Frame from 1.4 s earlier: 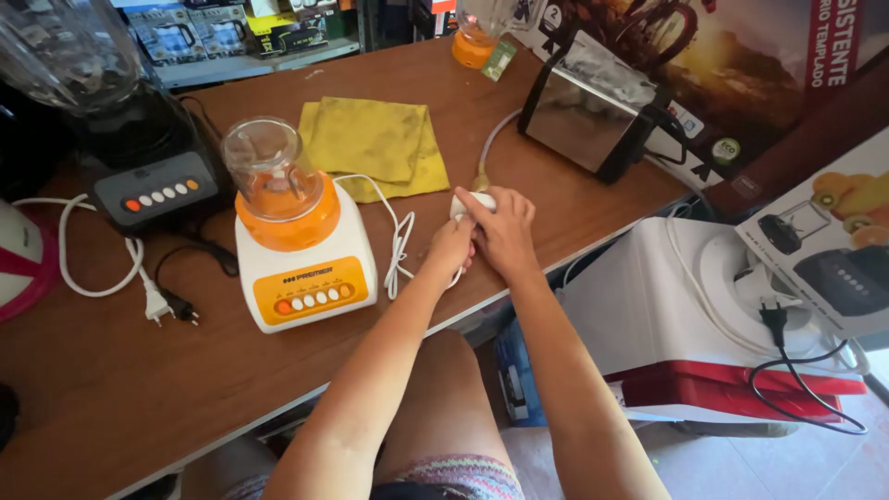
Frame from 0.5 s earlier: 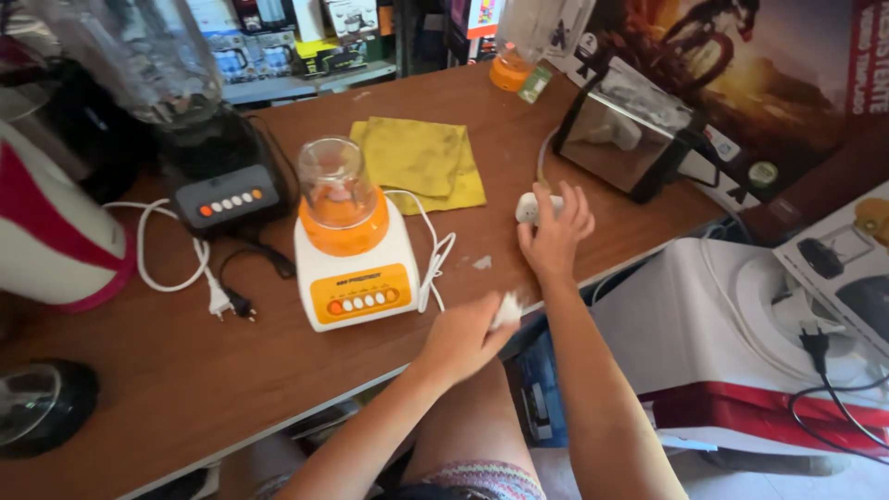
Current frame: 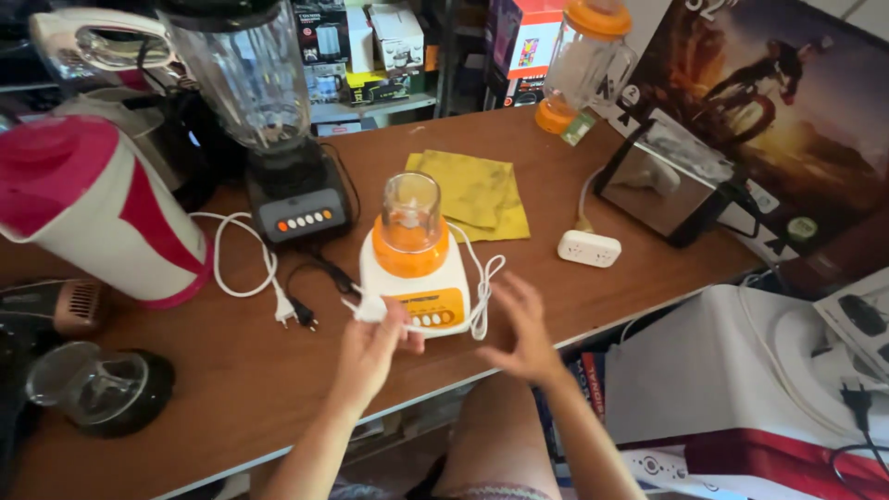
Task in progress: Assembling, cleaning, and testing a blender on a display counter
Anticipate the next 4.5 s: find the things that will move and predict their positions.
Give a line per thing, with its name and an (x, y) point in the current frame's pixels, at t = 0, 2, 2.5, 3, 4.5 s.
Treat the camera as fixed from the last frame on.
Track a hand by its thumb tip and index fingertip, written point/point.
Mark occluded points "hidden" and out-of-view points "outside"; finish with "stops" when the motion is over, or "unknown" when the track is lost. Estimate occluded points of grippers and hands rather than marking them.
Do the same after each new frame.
clear blender jar with orange bottom: (576, 72) (567, 72) (570, 94) (546, 161) (517, 257)
round orange blender lid: (597, 15) (585, 17) (589, 35) (583, 94) (518, 181)
clear bubble wrap bag: hidden (566, 75) (565, 98) (544, 166) (517, 260)
white plug with cord: (369, 308) hidden hidden (305, 313) (305, 313)
right hand: (481, 342)/(495, 282) (587, 60)/(620, 71) (582, 76)/(590, 94) (617, 146)/(622, 181) (484, 231)/(517, 135)

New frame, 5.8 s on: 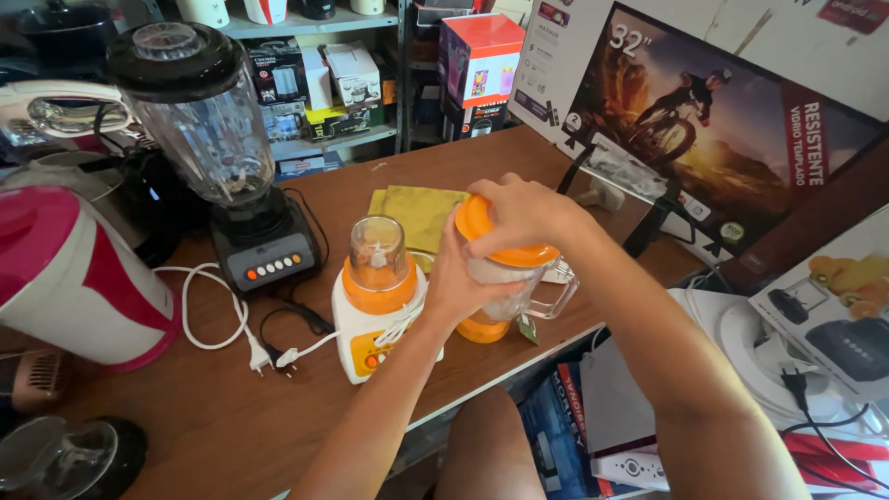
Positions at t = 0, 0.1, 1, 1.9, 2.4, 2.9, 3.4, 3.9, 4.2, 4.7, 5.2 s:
clear blender jar with orange bottom: (497, 289) (497, 290) (485, 270) stops
round orange blender lid: (503, 231) (504, 231) (518, 357) (255, 435) (252, 431) (245, 426) stops
clear bubble wrap bag: (500, 285) (500, 286) (486, 261) (476, 280) (484, 289) (367, 332) (339, 396) (348, 402) (300, 426) (157, 484) (162, 448)
left hand: (523, 298)/(459, 208) (524, 297)/(458, 208) (427, 349)/(457, 318) (213, 444)/(212, 445) (213, 439)/(185, 435) (315, 439)/(303, 366) (324, 401)/(310, 408) (335, 439)/(319, 370) (324, 424)/(323, 394) (188, 479)/(164, 463) (197, 383)/(183, 371)
right hand: (464, 259)/(471, 195) (464, 260)/(471, 196) (548, 407)/(532, 278) (480, 271)/(480, 243) (485, 267)/(484, 276) (434, 394)/(431, 374) (375, 458)/(386, 428) (388, 409)/(389, 385) (332, 449)/(333, 429) (333, 459)/(320, 435) (375, 436)/(366, 416)

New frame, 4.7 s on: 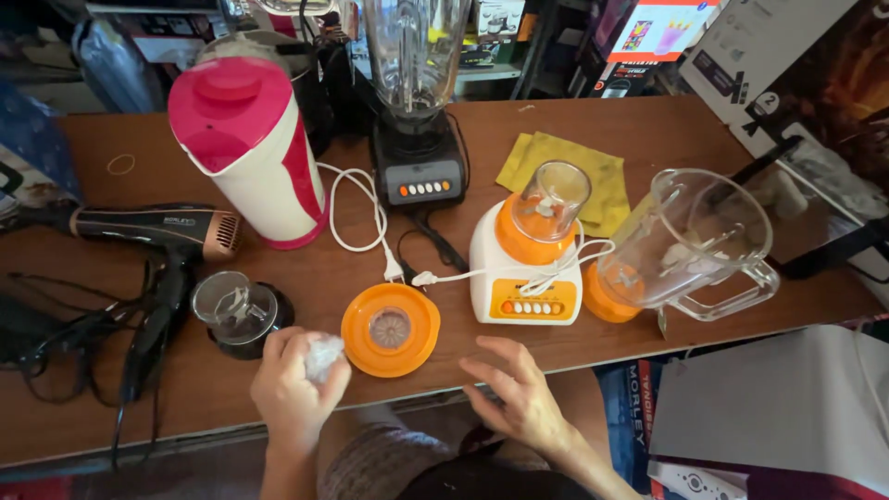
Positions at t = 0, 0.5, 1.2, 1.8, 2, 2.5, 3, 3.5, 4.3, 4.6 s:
white and orange blender base: (528, 282) (528, 282) (528, 282) (528, 282) (528, 282) (528, 282) (528, 282) (515, 280) (486, 288) (476, 289)
clear bubble wrap bag: (322, 357) (326, 328) (331, 287) (308, 296) stops
white plug with cord: (424, 278) (424, 278) (424, 278) (424, 278) (424, 278) (424, 278) (416, 270) (407, 261) (399, 277) (398, 279)
left hand: (338, 360)/(321, 340) (349, 277)/(342, 263) (383, 291)/(354, 255) (395, 307)/(377, 286) (368, 302)/(349, 290) (509, 351)/(483, 289) (508, 323)/(471, 257) (451, 286)/(477, 278) (399, 299)/(425, 279) (398, 301)/(422, 285)
right hand: (468, 386)/(465, 361) (509, 378)/(509, 358) (719, 286)/(794, 251) (682, 274)/(745, 241) (692, 272)/(748, 238) (739, 250)/(740, 228) (551, 314)/(575, 277) (545, 290)/(563, 260) (524, 298)/(539, 261) (528, 313)/(541, 269)

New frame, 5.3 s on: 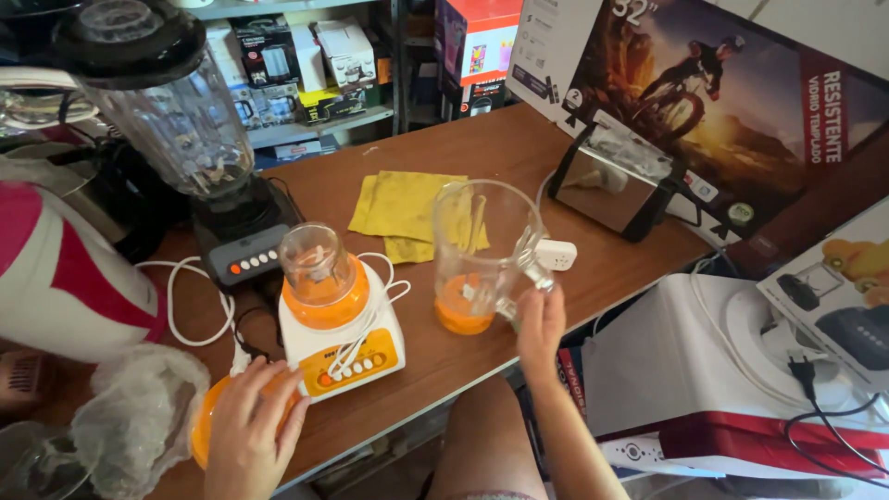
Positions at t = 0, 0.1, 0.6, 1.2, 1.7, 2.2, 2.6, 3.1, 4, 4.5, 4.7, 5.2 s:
clear blender jar with orange bottom: (479, 257) (473, 260) (454, 266) (454, 266) (454, 266) (458, 284) (466, 280) (460, 288) (457, 283) (443, 255) (446, 256) (454, 251)
yellow cleaning cloths: (408, 211) (408, 211) (408, 211) (437, 219) (486, 185) (478, 234) (493, 228) (482, 241) (470, 214) (514, 216) (503, 203) (513, 230)
left hand: (304, 399)/(299, 374) (310, 395)/(307, 371) (306, 397)/(302, 380) (281, 425)/(278, 407) (412, 401)/(400, 370) (481, 300)/(441, 225) (473, 307)/(435, 224) (477, 309)/(426, 222) (473, 312)/(431, 263) (469, 299)/(445, 285) (459, 287)/(451, 293) (440, 278)/(438, 290)
right hand: (533, 295)/(527, 298) (524, 302)/(520, 308) (522, 248)/(520, 235) (455, 257)/(453, 255) (520, 238)/(510, 232) (436, 273)/(431, 262) (441, 281)/(444, 271) (448, 290)/(462, 278) (497, 240)/(494, 253) (437, 234)/(463, 244) (460, 238)/(473, 233) (525, 226)/(526, 216)

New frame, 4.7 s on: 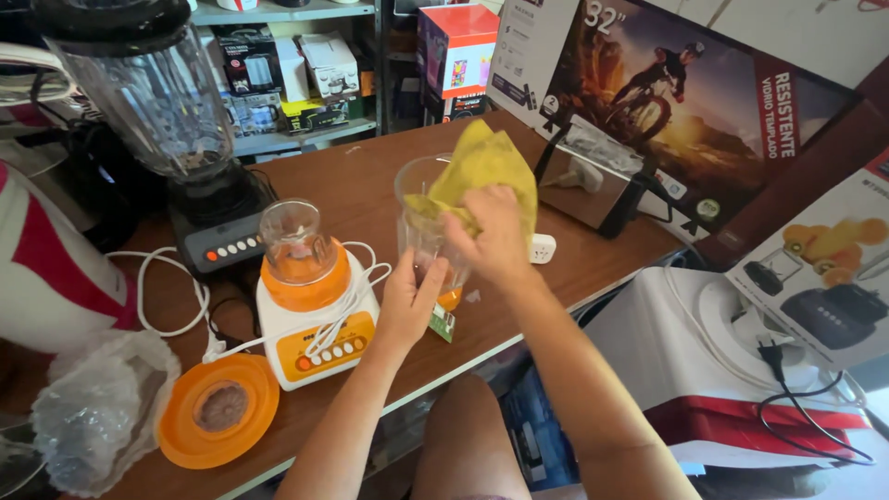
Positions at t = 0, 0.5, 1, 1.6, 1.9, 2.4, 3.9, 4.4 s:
clear blender jar with orange bottom: (431, 239) (438, 234) (447, 231) (442, 229) (444, 237) stops
yellow cleaning cloths: (486, 181) (496, 211) (481, 250) (487, 295) (496, 268) (482, 303) (455, 328) (501, 260)
left hand: (443, 265)/(436, 272) (424, 260)/(422, 271) (457, 216)/(436, 187) (469, 218)/(441, 230) (445, 218)/(433, 229) (436, 226)/(423, 238) (432, 180)/(440, 159) (403, 157)/(409, 158)
right hand: (445, 218)/(457, 213) (508, 209)/(508, 200) (469, 298)/(477, 266) (464, 330)/(457, 303) (491, 296)/(502, 257) (456, 319)/(473, 272) (473, 298)/(475, 298) (489, 272)/(503, 249)

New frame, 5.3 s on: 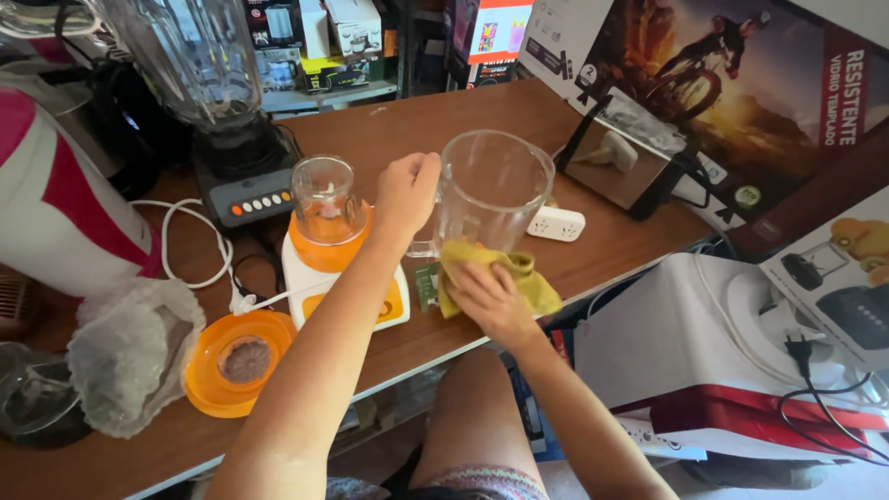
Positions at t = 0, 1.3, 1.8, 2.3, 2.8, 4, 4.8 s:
white and orange blender base: (340, 287) (340, 287) (340, 287) (340, 287) (340, 287) (364, 300) (359, 294)
small clear grinder cup with orange collar: (328, 211) (328, 211) (328, 211) (328, 211) (328, 211) (333, 222) (547, 329)
yellow cleaning cloths: (500, 278) (561, 165) (339, 351) outside outside outside hidden
left hand: (436, 158)/(439, 178) (433, 159)/(434, 160) (383, 410)/(357, 309) outside outside (372, 334)/(289, 252) (366, 329)/(292, 255)
right hand: (461, 301)/(449, 291) (569, 150)/(587, 111) (412, 370)/(373, 302) (317, 328)/(299, 290) (311, 222)/(330, 151) (294, 283)/(364, 170) (496, 381)/(587, 274)

